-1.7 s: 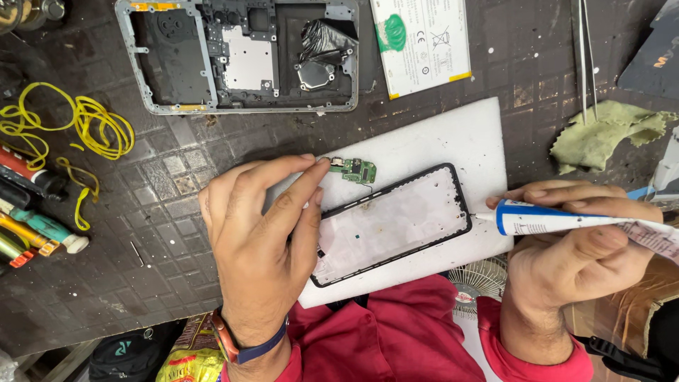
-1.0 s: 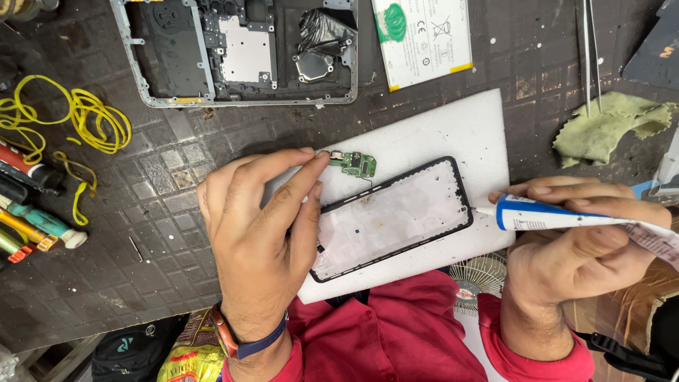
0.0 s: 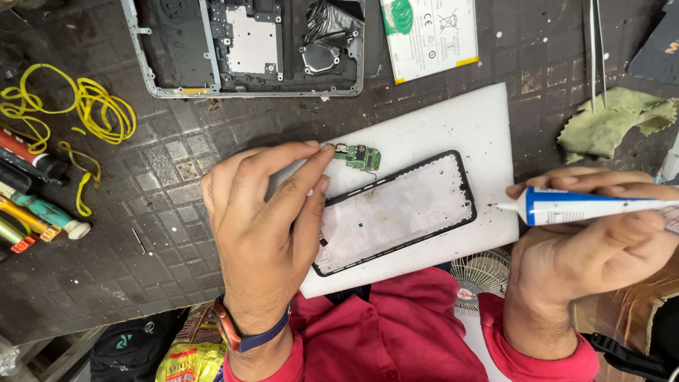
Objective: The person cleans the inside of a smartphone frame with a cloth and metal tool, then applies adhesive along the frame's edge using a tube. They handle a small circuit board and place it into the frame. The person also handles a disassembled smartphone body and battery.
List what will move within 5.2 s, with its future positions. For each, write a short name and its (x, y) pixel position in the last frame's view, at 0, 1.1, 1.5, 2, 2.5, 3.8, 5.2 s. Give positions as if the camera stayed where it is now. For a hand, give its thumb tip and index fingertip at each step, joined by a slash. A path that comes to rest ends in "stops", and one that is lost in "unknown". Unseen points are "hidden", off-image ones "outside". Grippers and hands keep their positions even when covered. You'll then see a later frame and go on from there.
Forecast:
white and blue glue tube: (599, 209) (574, 222) (637, 248) (415, 147) (166, 108) stops
small white glue cap: hidden hidden hidden (183, 167) (134, 159) (123, 139) (123, 139)
left hand: (323, 182)/(327, 151) (326, 181)/(328, 147) (331, 193)/(316, 166) (160, 200)/(149, 167) (116, 195)/(89, 172) (446, 201)/(462, 179) (441, 205)/(462, 175)
right hand: (643, 224)/(595, 199) (615, 243)/(605, 202) outside/(635, 207) (389, 183)/(400, 133) (219, 193)/(226, 128) (467, 201)/(474, 190) (482, 213)/(484, 205)

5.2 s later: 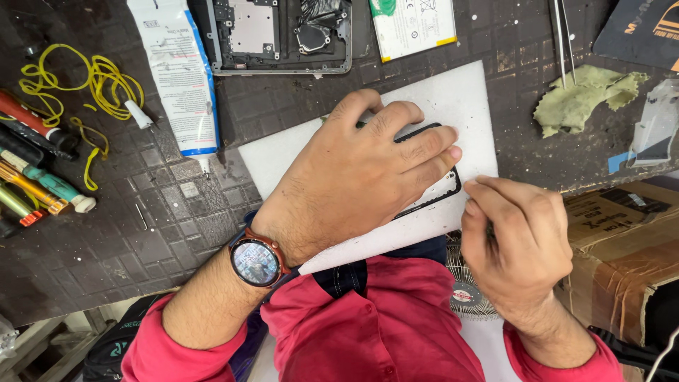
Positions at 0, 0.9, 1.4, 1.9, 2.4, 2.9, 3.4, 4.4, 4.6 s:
left hand: (430, 176)/(448, 147) (430, 177)/(447, 152) (430, 169)/(448, 130) (426, 175)/(443, 147) (426, 175)/(443, 149) (431, 178)/(447, 153) (435, 179)/(457, 150) (434, 171)/(444, 152) (432, 171)/(446, 149)
right hand: (472, 191)/(472, 179) (463, 192)/(463, 174) (459, 192)/(456, 174) stops

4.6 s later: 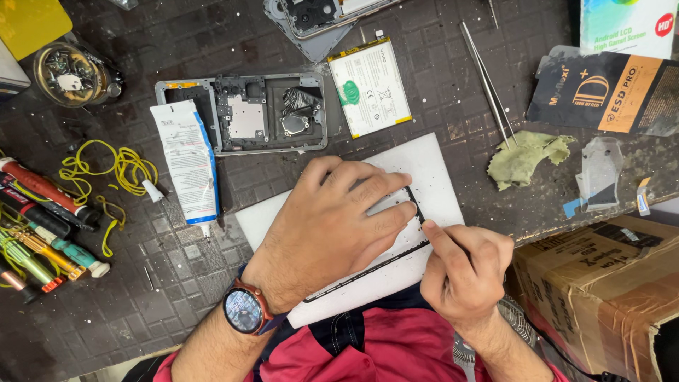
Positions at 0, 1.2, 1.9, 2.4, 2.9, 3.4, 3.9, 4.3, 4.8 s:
left hand: (398, 228)/(407, 210) (396, 229)/(410, 203) (398, 227)/(407, 205) (399, 226)/(405, 212) (398, 227)/(406, 208) (397, 227)/(408, 206) (399, 231)/(402, 194) (392, 229)/(399, 193) (217, 188)/(146, 161)
right hand: (445, 242)/(428, 225) (443, 241)/(426, 224) (438, 242)/(426, 221) (443, 244)/(424, 215) (444, 243)/(427, 221) (442, 244)/(429, 227) (448, 242)/(437, 237) (480, 255)/(476, 253) (466, 273)/(468, 275)

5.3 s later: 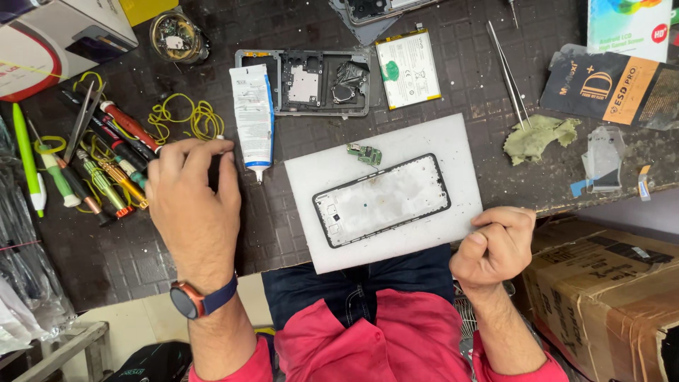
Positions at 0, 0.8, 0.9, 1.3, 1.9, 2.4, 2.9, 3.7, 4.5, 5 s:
white and blue glue tube: (253, 117) (253, 117) (253, 117) (253, 117) (263, 286) outside (412, 324) (424, 324) (414, 315) (381, 301)
small white glue cap: (220, 139) (389, 316) (392, 314) (417, 300) (431, 319) (453, 373) (471, 334) (461, 329) (445, 326) (407, 309)
left hand: (228, 159)/(223, 148) (380, 321)/(384, 304) (377, 318)/(384, 302) (295, 174)/(259, 145) (129, 366)/(210, 271) outside/(383, 362) (407, 318)/(415, 301) (424, 304)/(425, 309) (418, 309)/(415, 301) (387, 296)/(379, 287)
right hand: (474, 228)/(474, 233) (382, 322)/(398, 303) (391, 317)/(402, 306) (413, 304)/(425, 294) (436, 325)/(430, 310) (465, 381)/(471, 368) (485, 349)/(489, 333) (480, 333)/(475, 327) (446, 325)/(458, 316) (413, 310)/(423, 292)

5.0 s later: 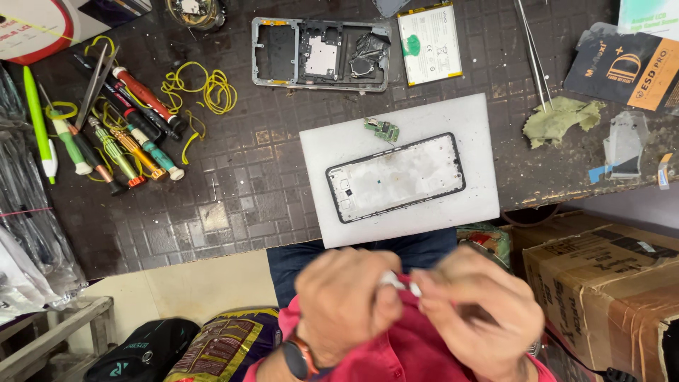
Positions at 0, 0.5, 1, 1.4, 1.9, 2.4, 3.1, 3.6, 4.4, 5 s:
white and blue glue tube: (388, 280) (181, 144) (159, 50) (183, 39) (177, 87) stops
small white glue cap: (415, 289) (199, 120) (166, 5) outside (236, 28) stops
metal tweezers: (534, 55) (534, 55) (529, 37) (563, 26) (596, 49) (632, 73) (598, 76) (459, 118) (405, 101) (428, 137)
green cleaning cloth: (558, 120) (558, 120) (564, 82) (582, 76) (559, 95) stops
left hand: (397, 274)/(387, 266) (208, 133)/(172, 127) (188, 57)/(136, 24) (201, 37)/outside (374, 127)/(357, 111) (372, 136)/(365, 120) (378, 142)/(381, 128) (376, 133)/(375, 102) (375, 134)/(361, 106) (376, 135)/(350, 114)
right hand: (422, 289)/(433, 272) (531, 142)/(533, 118) (537, 72)/(553, 57) (571, 77)/(576, 68) (655, 92)/(644, 82) (650, 80)/(626, 81) (573, 68)/(598, 64) (422, 126)/(430, 122) (402, 129)/(391, 111) (406, 148)/(400, 134)

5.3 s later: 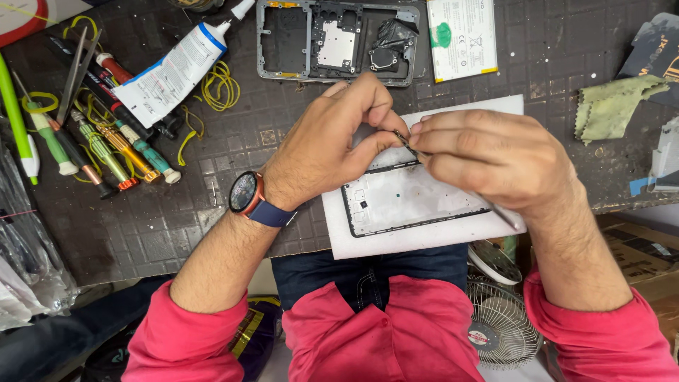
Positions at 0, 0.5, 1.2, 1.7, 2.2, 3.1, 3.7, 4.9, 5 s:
black-rimmed phone frame: (415, 192) (415, 192) (415, 192) (419, 199) (416, 202) (419, 197) (419, 197) (431, 194) (432, 192)
metal tweezers: (483, 198) (610, 114) (467, 179) (448, 174) (443, 174) (555, 138) (549, 137) (570, 136) (573, 132)
left hand: (399, 138)/(370, 116) (405, 143)/(385, 119) (406, 150)/(397, 121) (404, 146)/(394, 113) (402, 144)/(396, 116) (351, 265)/(338, 255) (410, 253)/(395, 181) (420, 235)/(411, 158) (424, 233)/(408, 155)
right hand: (423, 158)/(434, 157) (543, 83)/(591, 90) (456, 236)/(461, 146) (449, 232)/(446, 157) (444, 232)/(440, 156) (521, 130)/(540, 121) (532, 130)/(538, 123) (551, 116)/(548, 122) (551, 116)/(548, 119)

